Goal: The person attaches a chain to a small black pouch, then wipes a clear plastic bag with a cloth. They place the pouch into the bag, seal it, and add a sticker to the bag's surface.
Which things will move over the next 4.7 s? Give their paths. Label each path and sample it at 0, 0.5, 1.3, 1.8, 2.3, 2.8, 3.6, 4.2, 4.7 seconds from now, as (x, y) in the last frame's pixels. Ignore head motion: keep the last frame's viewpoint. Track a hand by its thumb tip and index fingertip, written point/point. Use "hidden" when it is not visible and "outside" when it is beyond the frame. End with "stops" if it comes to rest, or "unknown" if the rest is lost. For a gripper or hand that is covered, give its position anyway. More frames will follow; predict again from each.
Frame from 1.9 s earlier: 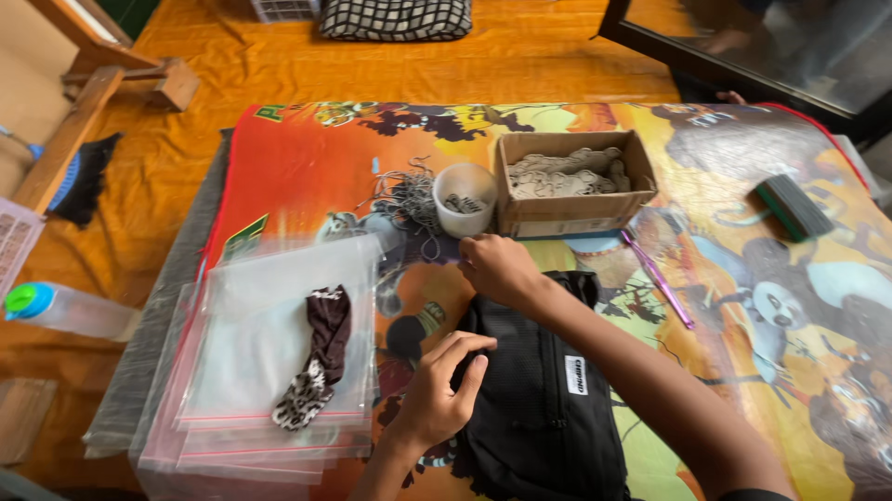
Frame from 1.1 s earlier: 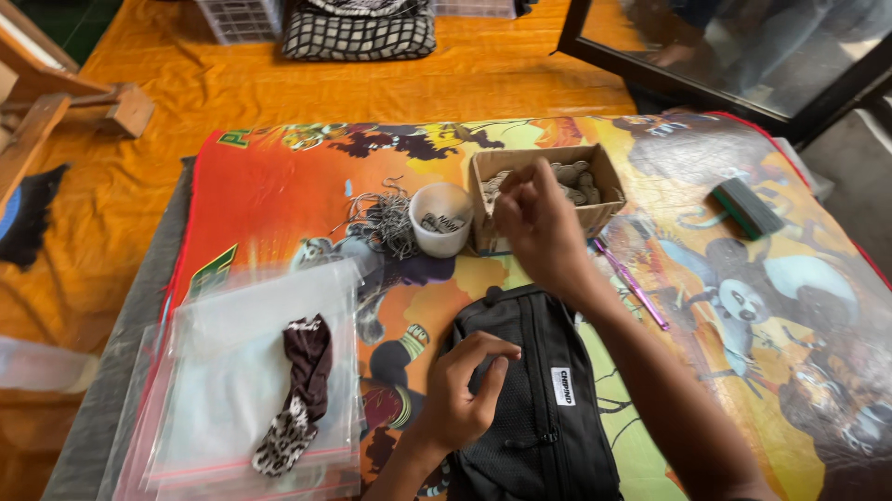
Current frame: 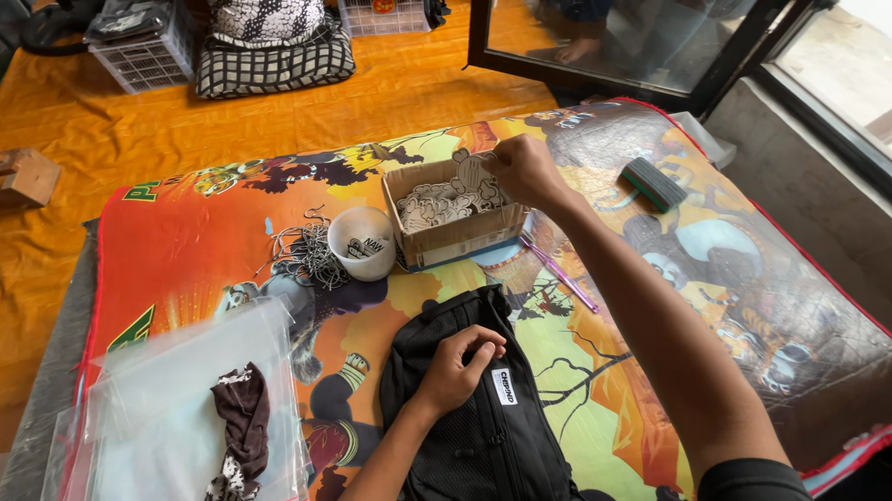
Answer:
bear-shaped hang tag: (474, 174) (494, 283) (568, 465) (553, 466) (555, 467) (559, 470) (553, 465) (511, 457) (499, 460)
short metal ball chain: hidden hidden hidden (589, 464) outside (579, 456) (579, 465) (564, 453) hidden
left hand: (492, 344)/(505, 345) (442, 317)/(500, 333) (585, 451)/(562, 441) (563, 448)/(546, 439) (558, 447)/(541, 438) (564, 452)/(548, 441) (564, 446)/(549, 446) (517, 436)/(509, 442) (557, 477)/(549, 472)
right hand: (483, 161)/(506, 179) (523, 283)/(518, 282) (607, 479)/(613, 456) (601, 458)/(594, 467) (590, 454)/(583, 466) (583, 457)/(573, 462) (577, 468)/(577, 461) (600, 444)/(603, 448) (577, 463)/(579, 467)

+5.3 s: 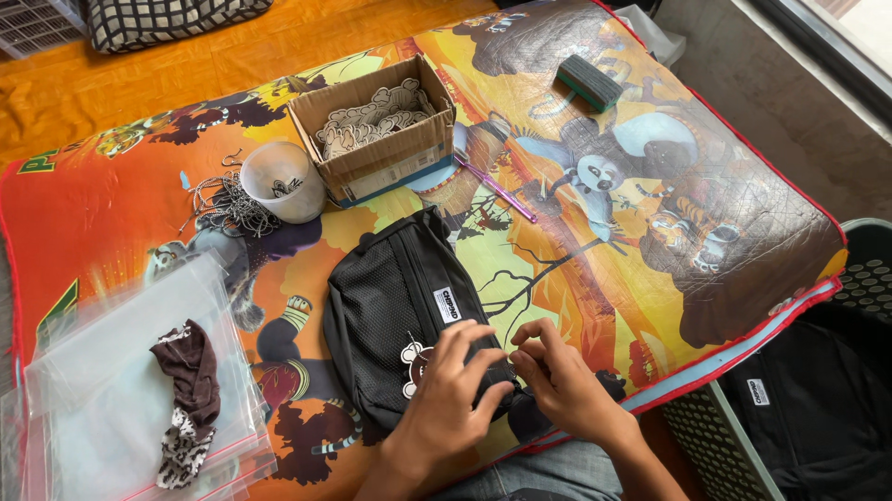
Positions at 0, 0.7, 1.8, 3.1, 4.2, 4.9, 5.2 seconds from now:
short metal ball chain: hidden (506, 359) (516, 366) (516, 363) (519, 371) (515, 369) (485, 373)
left hand: (509, 383)/(506, 357) (517, 372)/(517, 356) (508, 367)/(518, 358) (510, 367)/(510, 368) (512, 365)/(504, 372) (509, 364)/(508, 369) (486, 356)/(501, 349)
right hand: (516, 355)/(518, 350) (514, 365)/(513, 371) (531, 376)/(529, 371) (526, 360)/(518, 357) (522, 378)/(536, 379) (547, 360)/(548, 377) (495, 382)/(508, 384)

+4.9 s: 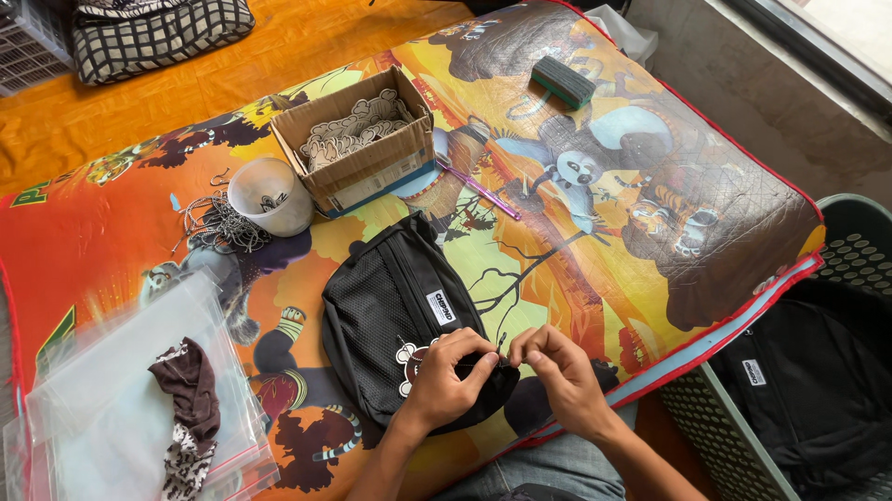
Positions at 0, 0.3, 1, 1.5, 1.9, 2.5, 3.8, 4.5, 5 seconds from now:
bear-shaped hang tag: (420, 367) (420, 367) (432, 363) (430, 360) (428, 357) (421, 345) stops
short metal ball chain: (503, 360) (474, 367) (473, 366) (463, 368) (464, 368) (489, 365) (481, 363) stops
left hand: (497, 356)/(497, 362) (471, 348)/(487, 341) (456, 379)/(422, 333) (442, 370)/(438, 372) (479, 353)/(462, 369) (475, 353)/(482, 355) (473, 350)/(469, 369) (468, 344)/(484, 346) (470, 346)/(470, 357)
right hand: (532, 349)/(534, 365) (484, 375)/(497, 376) (504, 359)/(511, 364) (450, 374)/(470, 352) (480, 372)/(471, 353) (499, 344)/(495, 342) (481, 353)/(481, 358) (478, 341)/(478, 345) (482, 349)/(488, 350)

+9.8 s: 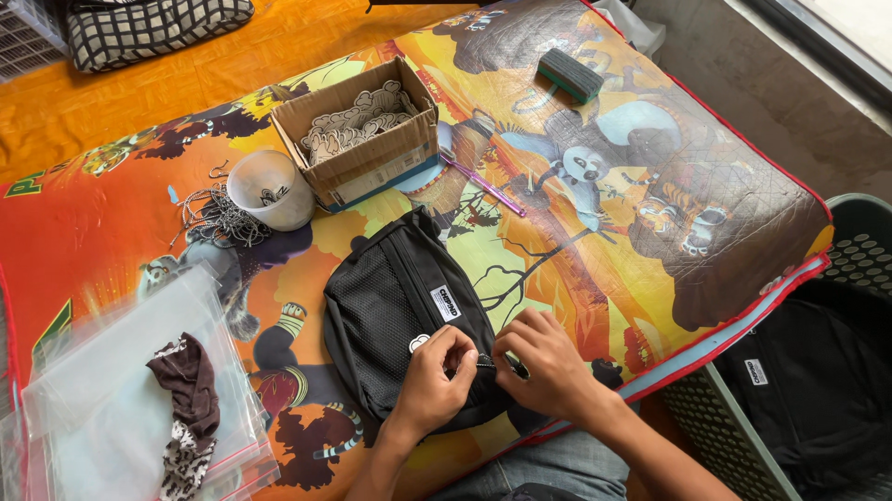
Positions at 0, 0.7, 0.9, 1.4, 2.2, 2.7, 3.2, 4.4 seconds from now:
small black zip pouch: (410, 319) (408, 332) (422, 325) (566, 295) (592, 234) stops
bear-shaped hang tag: (424, 347) (424, 347) (399, 360) (513, 259) (560, 197) stops
short metal ball chain: (486, 365) (461, 371) (421, 391) (484, 278) (518, 188) stops
dark brown patterned cloth: (188, 411) (188, 411) (188, 411) (188, 411) (188, 411) (188, 411) (260, 378) (463, 323)
clear plastic bag: (142, 391) (142, 391) (142, 391) (142, 391) (142, 391) (142, 391) (146, 425) (436, 331)
left hand: (473, 351)/(470, 363) (483, 439)/(469, 394) (423, 456)/(414, 413) (459, 270)/(475, 262) (373, 360)/(377, 335) (192, 467)/(101, 470) (211, 446)/(181, 420) (428, 329)/(435, 317)
right hand: (496, 356)/(501, 356) (386, 259)/(371, 226) (449, 254)/(465, 232) (641, 315)/(635, 308) (513, 303)/(528, 264) (261, 434)/(252, 408) (305, 382)/(259, 359) (480, 352)/(456, 314)

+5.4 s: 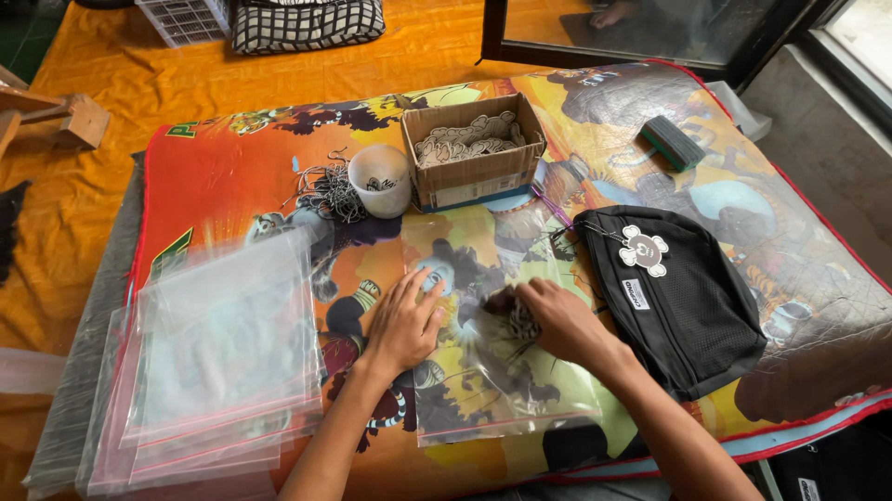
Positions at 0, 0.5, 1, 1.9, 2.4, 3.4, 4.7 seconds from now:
dark brown patterned cloth: (514, 313) (434, 329) (431, 401) (407, 277) (415, 285) (435, 300) (515, 285)
left hand: (439, 309)/(442, 283) (414, 309)/(418, 302) (411, 313)/(417, 276) (449, 394)/(411, 321) (441, 395)/(419, 337) (448, 394)/(427, 339) (448, 393)/(429, 342)
right hand: (554, 336)/(520, 298) (441, 333)/(424, 299) (437, 415)/(426, 400) (409, 282)/(400, 261) (426, 287)/(414, 263) (454, 315)/(440, 285) (531, 300)/(527, 281)

